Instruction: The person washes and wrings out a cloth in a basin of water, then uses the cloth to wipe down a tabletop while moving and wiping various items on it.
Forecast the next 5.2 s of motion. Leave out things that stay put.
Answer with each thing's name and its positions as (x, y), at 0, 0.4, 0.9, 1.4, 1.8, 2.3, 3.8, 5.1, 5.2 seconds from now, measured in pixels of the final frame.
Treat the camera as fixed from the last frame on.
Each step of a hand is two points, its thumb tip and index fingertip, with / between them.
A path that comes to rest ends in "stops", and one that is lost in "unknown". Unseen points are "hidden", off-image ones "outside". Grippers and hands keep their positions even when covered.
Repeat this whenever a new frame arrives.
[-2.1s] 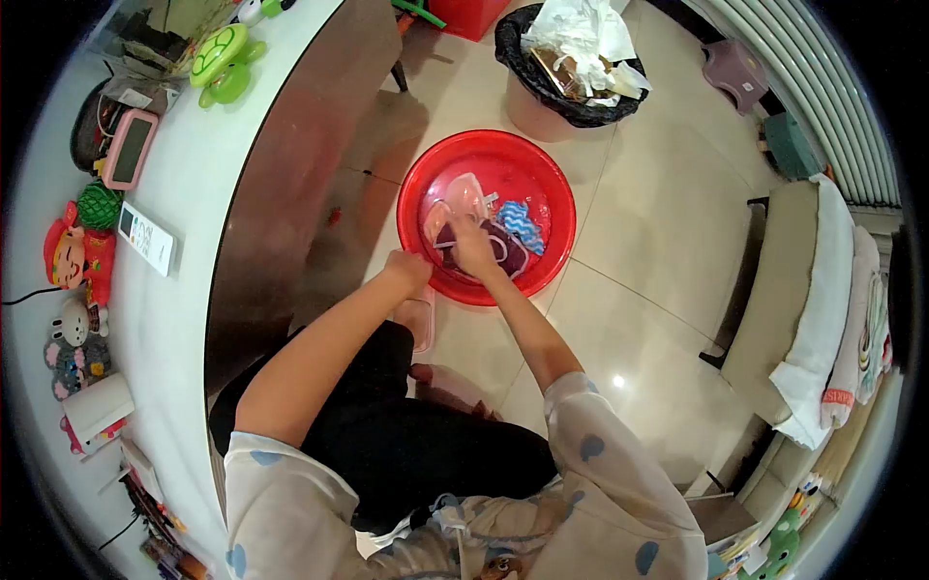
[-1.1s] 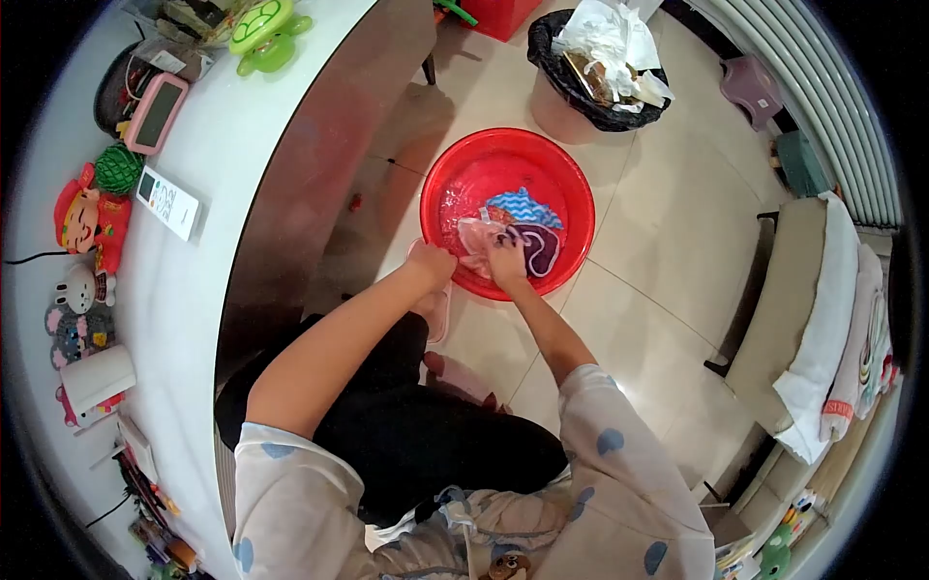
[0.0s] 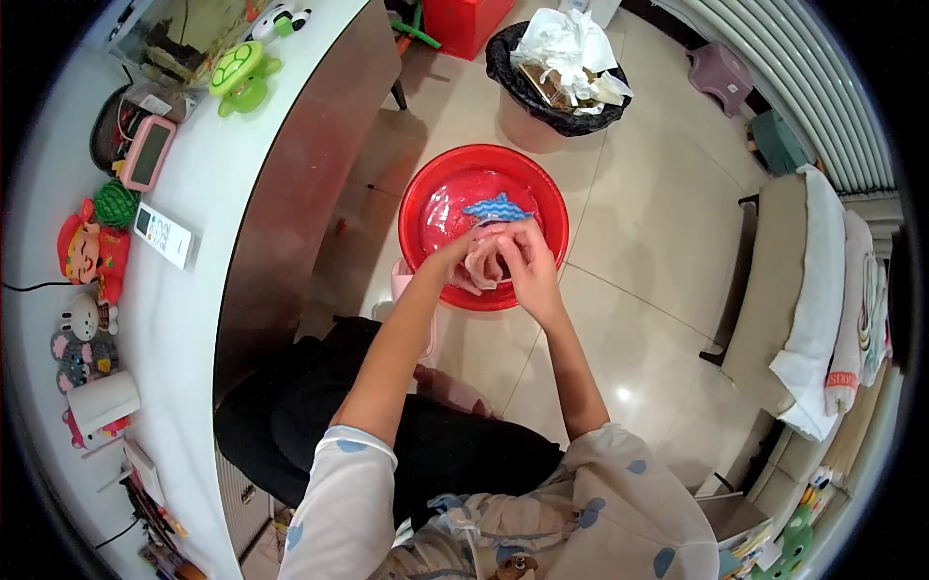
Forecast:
pink cloth with white trim: (483, 261) (487, 235) (477, 255) (467, 236) (465, 233) (475, 227) (479, 254) hidden hidden
left hand: (484, 227)/(499, 244) (471, 223)/(486, 224) (482, 215)/(493, 233) (481, 284)/(476, 267) (467, 252)/(464, 250) (481, 257)/(472, 213) (480, 276)/(473, 275) (485, 275)/(473, 273) (489, 272)/(474, 273)
right hand: (502, 238)/(498, 235) (542, 202)/(537, 202) (493, 219)/(481, 212) (470, 227)/(460, 217) (472, 223)/(464, 223) (485, 217)/(479, 219) (474, 244)/(465, 233) (473, 224)/(474, 228) (470, 224)/(472, 232)

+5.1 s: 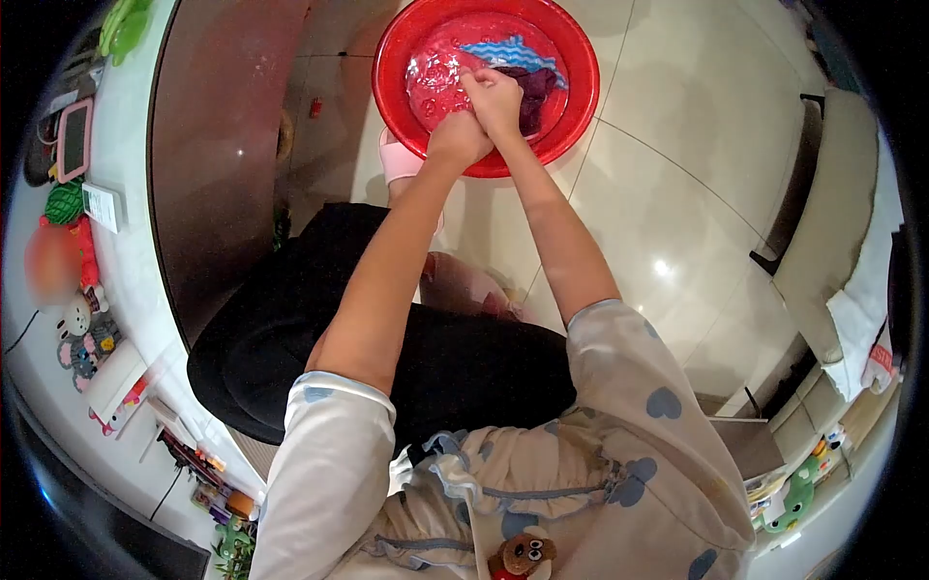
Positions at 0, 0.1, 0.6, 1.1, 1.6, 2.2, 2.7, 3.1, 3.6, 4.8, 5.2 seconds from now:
pink cloth with white trim: hidden hidden (472, 107) (478, 116) (483, 127) (479, 128) (504, 92) (225, 182) (148, 465) (255, 484) (258, 472)
left hand: (491, 133)/(477, 133) (495, 130)/(477, 131) (485, 140)/(474, 138) (489, 140)/(480, 144) (487, 148)/(479, 148) (484, 163)/(478, 158) (517, 125)/(507, 75) (267, 228)/(233, 165) (175, 472)/(150, 464) (268, 498)/(267, 496) (263, 477)/(260, 474)
right hand: (465, 72)/(470, 77) (461, 72)/(467, 81) (463, 78)/(471, 88) (460, 86)/(472, 93) (479, 81)/(480, 101) (475, 95)/(483, 113) (486, 54)/(488, 56) (219, 203)/(179, 145) (146, 461)/(125, 461) (220, 471)/(210, 467) (268, 478)/(254, 475)

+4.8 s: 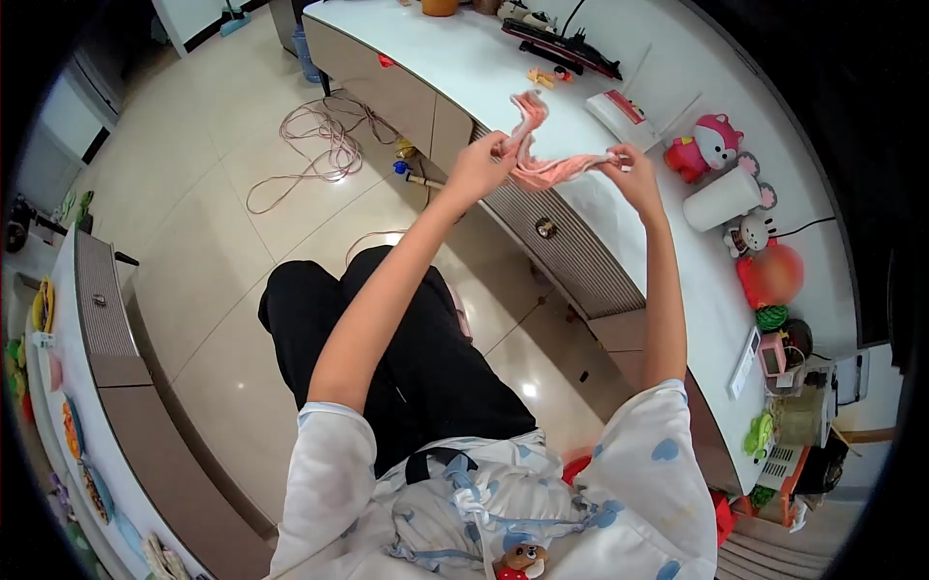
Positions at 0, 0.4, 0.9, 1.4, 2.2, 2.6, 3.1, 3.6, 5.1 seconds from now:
pink cloth with white trim: (540, 164) (565, 225) (574, 239) (588, 251) (597, 218) (570, 168) (460, 90) (418, 58) (437, 59)
left hand: (517, 159)/(511, 149) (557, 220)/(552, 205) (549, 217)/(553, 204) (570, 191)/(575, 194) (555, 171)/(558, 152) (546, 139)/(551, 124) (445, 79)/(444, 65) (422, 72)/(423, 63) (393, 326)/(387, 330)
right hand: (597, 164)/(606, 156) (559, 236)/(562, 204) (588, 226)/(599, 212) (668, 222)/(656, 217) (606, 220)/(623, 188) (547, 168)/(557, 138) (444, 83)/(450, 61) (417, 35)/(429, 22) (380, 123)/(363, 117)

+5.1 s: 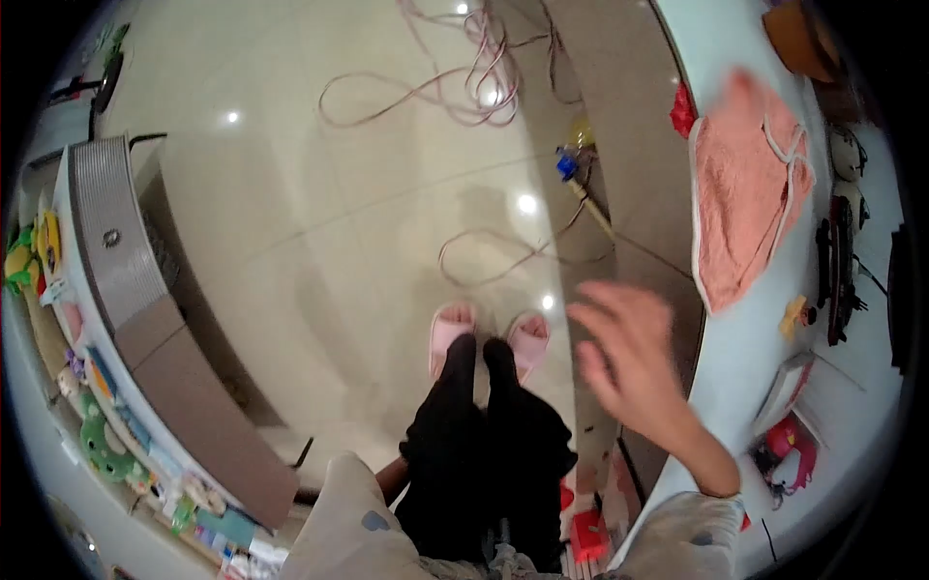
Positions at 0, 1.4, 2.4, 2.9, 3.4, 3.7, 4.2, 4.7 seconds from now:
pink cloth with white trim: (746, 188) (746, 188) (746, 188) (746, 188) (746, 188) (746, 188) (752, 177) (701, 194)
pink plush animal stool: hidden (473, 424) (423, 211) (424, 208) (419, 192) (389, 245) (511, 235) (511, 235)
left hand: (465, 336)/(458, 335) (447, 474)/(450, 460) (369, 291)/(388, 255) (395, 196)/(398, 179) (422, 144)/(429, 140) (443, 177)/(445, 174) (477, 32)/(472, 31) outside
right hand: (597, 348)/(583, 313) (432, 471)/(441, 468) (316, 221)/(336, 237) (380, 203)/(393, 199) (441, 171)/(449, 118) (456, 176)/(462, 175) (783, 102)/(812, 110) (750, 193)/(783, 194)

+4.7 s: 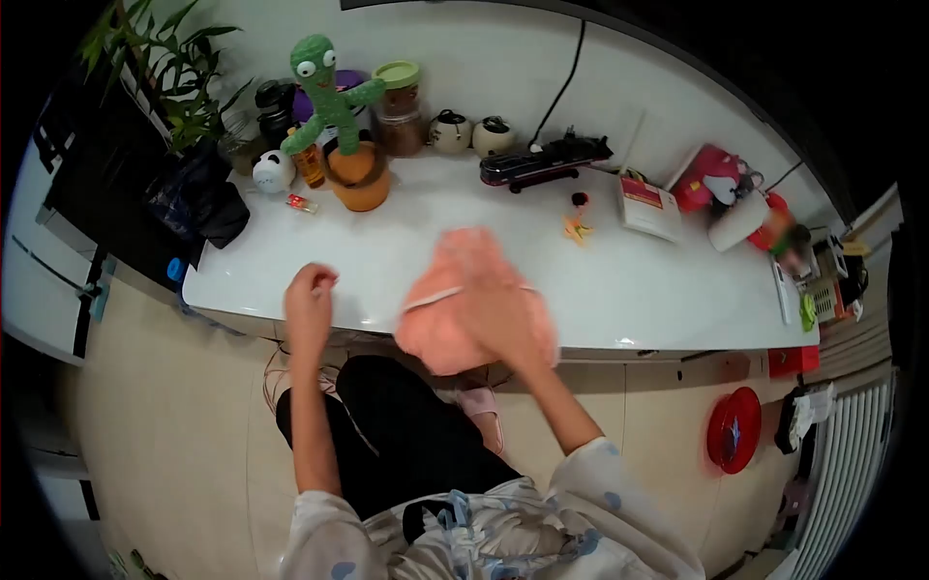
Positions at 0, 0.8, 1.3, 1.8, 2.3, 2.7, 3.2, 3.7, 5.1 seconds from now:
pink cloth with white trim: (472, 304) (446, 286) (445, 233) (450, 262) (499, 305) (413, 307) (496, 300) (509, 298) (497, 291)
left hand: (324, 281)/(329, 275) (355, 279)/(360, 261) (389, 265)/(395, 252) (373, 268)/(382, 262) (351, 242)/(359, 231) (354, 220)/(363, 212) (435, 250)/(447, 234) (492, 274)/(506, 261) (483, 194)/(478, 161)
right hand: (463, 293)/(467, 257) (432, 273)/(430, 233) (414, 216)/(419, 184) (421, 238)/(418, 203) (481, 316)/(473, 277) (367, 315)/(356, 287) (483, 310)/(466, 268) (564, 228)/(565, 206) (569, 234)/(563, 218)

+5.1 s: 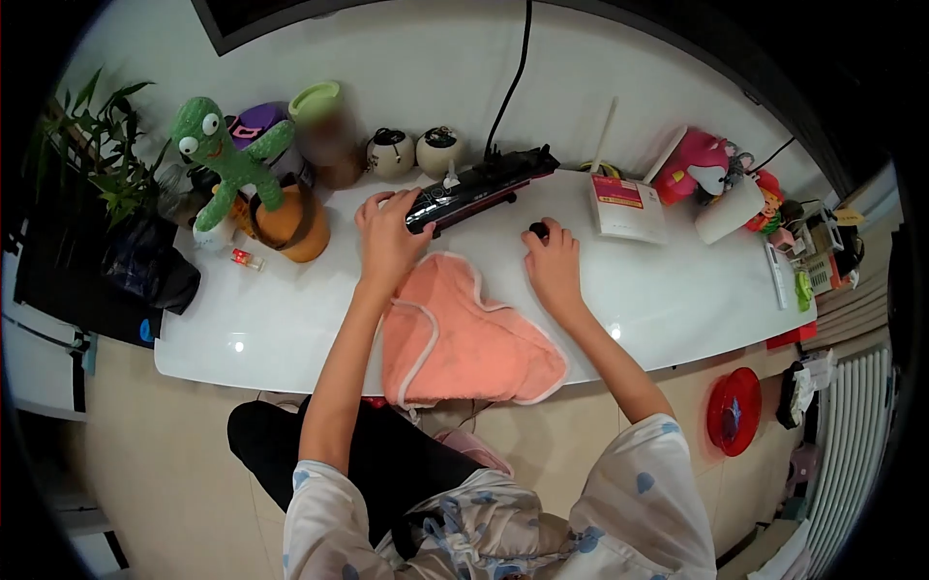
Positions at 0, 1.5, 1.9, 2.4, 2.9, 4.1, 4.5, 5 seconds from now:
black model submarine: (480, 190) (359, 268) stops
small orange figurine with black head: (539, 235) (534, 249) (540, 266) stops
left hand: (429, 227)/(419, 190) (419, 441)/(425, 431) (392, 446)/(386, 439) (398, 460)/(392, 464) (399, 447)/(398, 442) (395, 392)/(410, 381) (391, 392)/(403, 381) (409, 405)/(415, 397)
right hand: (535, 255)/(527, 237) (537, 248)/(539, 217) (442, 423)/(435, 410) (436, 431)/(431, 423) (461, 414)/(458, 415) (519, 386)/(427, 402) (526, 392)/(450, 411) (464, 454)/(459, 438)

